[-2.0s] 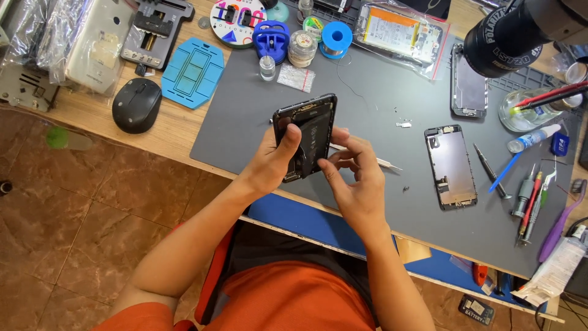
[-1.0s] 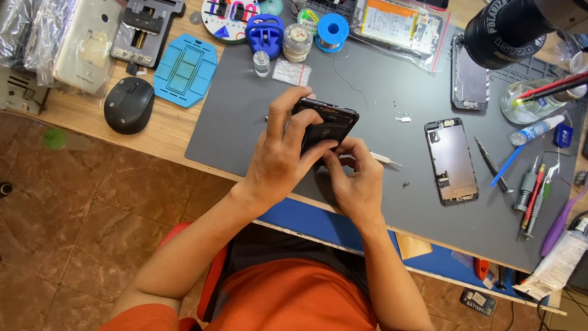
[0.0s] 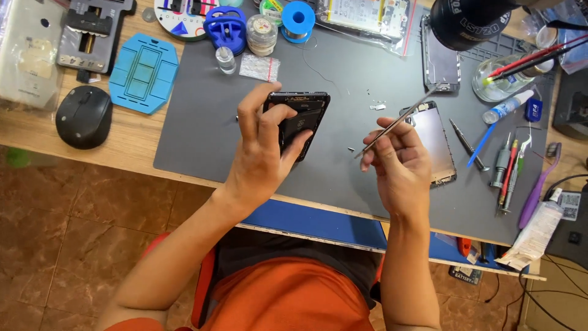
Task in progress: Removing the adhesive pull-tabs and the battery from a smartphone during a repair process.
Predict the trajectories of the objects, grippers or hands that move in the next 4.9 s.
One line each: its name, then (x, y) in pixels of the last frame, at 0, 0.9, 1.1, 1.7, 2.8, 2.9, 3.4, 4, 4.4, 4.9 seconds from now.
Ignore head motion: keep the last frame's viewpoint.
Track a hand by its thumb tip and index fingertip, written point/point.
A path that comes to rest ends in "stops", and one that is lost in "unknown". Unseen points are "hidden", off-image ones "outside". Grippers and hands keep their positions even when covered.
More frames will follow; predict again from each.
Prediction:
opened black smartphone body: (297, 122) (316, 128) (316, 127) (324, 131) (323, 135) stops
black phone battery: (304, 126) (320, 135) (319, 135) hidden hidden hidden hidden hidden hidden hidden
long silver metal tweezers: (396, 123) (407, 158) (406, 161) (419, 154) (409, 133) (406, 133) (390, 130) (401, 135) (409, 169) (391, 134)
left hand: (308, 130)/(293, 113) (316, 142)/(312, 131) (315, 142)/(312, 132) (318, 147)/(318, 144) (316, 150)/(316, 150) stops
right hand: (382, 137)/(383, 124) (362, 140)/(372, 141) (358, 142)/(369, 143) (368, 138)/(378, 138) (375, 130)/(377, 127) (375, 130)/(377, 127) (377, 130)/(375, 128) (383, 135)/(383, 132) (370, 150)/(378, 149) (373, 131)/(373, 131)

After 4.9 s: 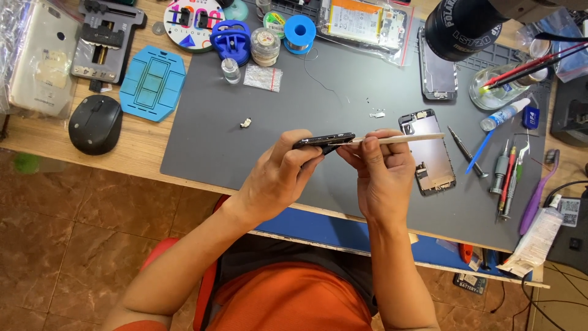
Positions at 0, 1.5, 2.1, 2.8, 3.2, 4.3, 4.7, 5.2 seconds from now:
opened black smartphone body: (324, 143) (295, 140) (302, 146) (308, 147) stops
black phone battery: hidden (301, 150) (309, 153) (313, 147) stops
long silver metal tweezers: (390, 140) (389, 161) (336, 149) (367, 150) (367, 166) stops
left hand: (316, 157)/(315, 155) (299, 136)/(300, 137) (307, 112)/(306, 115) (314, 102)/(315, 105) (324, 106)/(322, 107) (318, 108)/(317, 107) (323, 112)/(318, 111) (324, 111)/(319, 113)
right hand: (372, 137)/(372, 138) (369, 149)/(360, 150) (317, 136)/(317, 126) (364, 152)/(369, 148) (323, 122)/(326, 108) (323, 106)/(328, 106) (324, 103)/(330, 103) (327, 108)/(328, 103)

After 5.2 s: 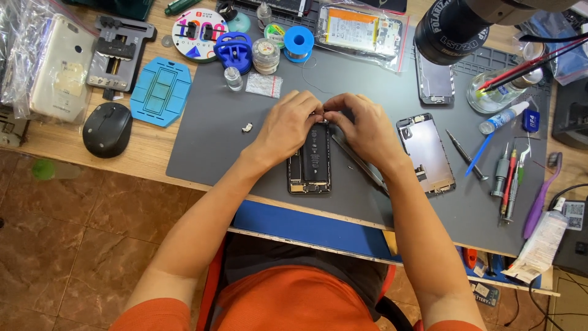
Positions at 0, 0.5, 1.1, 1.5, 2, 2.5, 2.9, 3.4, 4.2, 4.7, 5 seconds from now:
white adhesive pull-tab strip: hidden hidden hidden hidden (321, 118) (321, 116) (325, 109) (321, 114) (326, 101) (323, 101) (333, 99)
left hand: (322, 116)/(318, 117) (322, 111)/(321, 113) (324, 129)/(321, 108) (323, 120)/(318, 116) (323, 109)/(319, 109) (326, 109)/(321, 88) (323, 128)/(321, 116) (323, 103)/(320, 104) (325, 115)/(321, 113) (327, 105)/(323, 103) (330, 116)/(322, 113)
right hand: (325, 112)/(326, 108) (322, 119)/(325, 117) (324, 110)/(327, 109) (323, 109)/(328, 108) (317, 133)/(328, 108) (321, 111)/(326, 110) (328, 99)/(334, 98) (317, 126)/(327, 114) (327, 100)/(334, 102) (322, 112)/(327, 110) (333, 95)/(339, 97)

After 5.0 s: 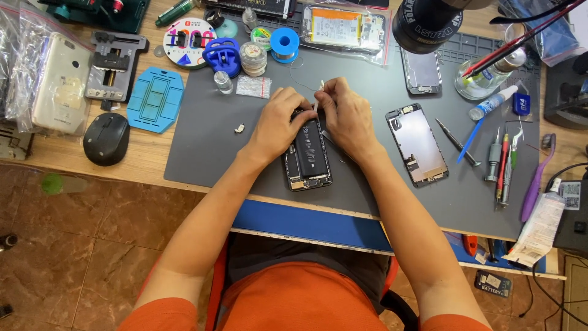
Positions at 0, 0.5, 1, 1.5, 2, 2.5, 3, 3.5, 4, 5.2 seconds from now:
opened black smartphone body: (305, 147) (305, 147) (305, 147) (305, 150) (315, 143) (315, 146) (316, 152) (317, 155) (316, 155) (301, 155)
black phone battery: (311, 148) (311, 148) (311, 148) (310, 152) (321, 144) (323, 147) (323, 154) (323, 157) (322, 157) (302, 159)
white adhesive pull-tab strip: (319, 96) (316, 98) (314, 105) (315, 100) (311, 96) (322, 101) (325, 108) (326, 124) (324, 115) (320, 139)
left hand: (317, 112)/(309, 110) (318, 117)/(309, 113) (312, 105)/(307, 106) (318, 113)/(310, 108) (320, 111)/(304, 97) (323, 123)/(314, 111) (328, 137)/(314, 122) (329, 142)/(315, 123) (328, 143)/(316, 122) (322, 190)/(317, 146)
right hand: (318, 92)/(324, 94) (316, 96)/(321, 94) (310, 115)/(318, 111) (320, 93)/(319, 91) (313, 98)/(318, 97) (317, 88)/(325, 85) (320, 69)/(326, 73) (317, 31)/(319, 38) (320, 7)/(307, 35) (322, 153)/(326, 152)

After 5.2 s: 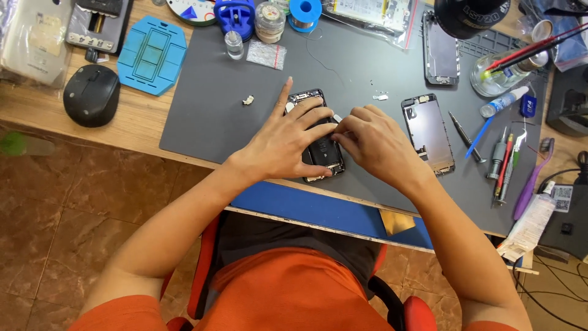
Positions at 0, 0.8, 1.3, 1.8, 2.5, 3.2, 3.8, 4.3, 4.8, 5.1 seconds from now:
black phone battery: (322, 140) (319, 138) (319, 138) (319, 138) (319, 138) (319, 138) (328, 140) (301, 130) (293, 119) (298, 119)
white adhesive pull-tab strip: (336, 120) (337, 117) (341, 91) hidden hidden hidden hidden hidden hidden hidden
left hand: (335, 174)/(334, 127) (329, 170)/(334, 123) (330, 169)/(335, 123) (329, 169)/(335, 122) (345, 130)/(363, 131) (251, 98)/(242, 99) (246, 96)/(241, 100) (296, 117)/(307, 92) (286, 110)/(295, 97) (288, 120)/(292, 103)
right hand: (338, 136)/(341, 135) (340, 83)/(346, 85) (350, 27)/(358, 36) unknown

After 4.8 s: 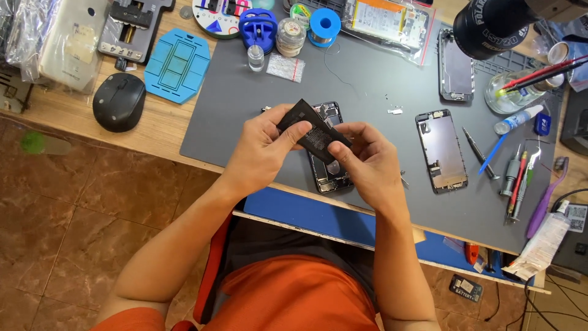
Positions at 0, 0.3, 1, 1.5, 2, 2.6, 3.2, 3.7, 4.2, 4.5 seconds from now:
black phone battery: (314, 131) (318, 131) (315, 133) (319, 139) (325, 125) (306, 130) (326, 117) (314, 126) stops
left hand: (308, 122)/(317, 110) (309, 132)/(314, 116) (295, 109)/(308, 106) (308, 117)/(315, 108) (293, 106)/(306, 99) (297, 110)/(300, 111) (313, 126)/(312, 110) (320, 138)/(320, 127) (318, 134)/(321, 125) (317, 131)/(320, 123)
right hand: (327, 146)/(333, 130) (325, 147)/(334, 135) (333, 145)/(328, 139) (341, 135)/(334, 135) (331, 137)/(329, 125) (332, 143)/(326, 146) (327, 142)/(336, 121) (333, 133)/(338, 112) (327, 132)/(327, 126) (323, 132)/(322, 129)

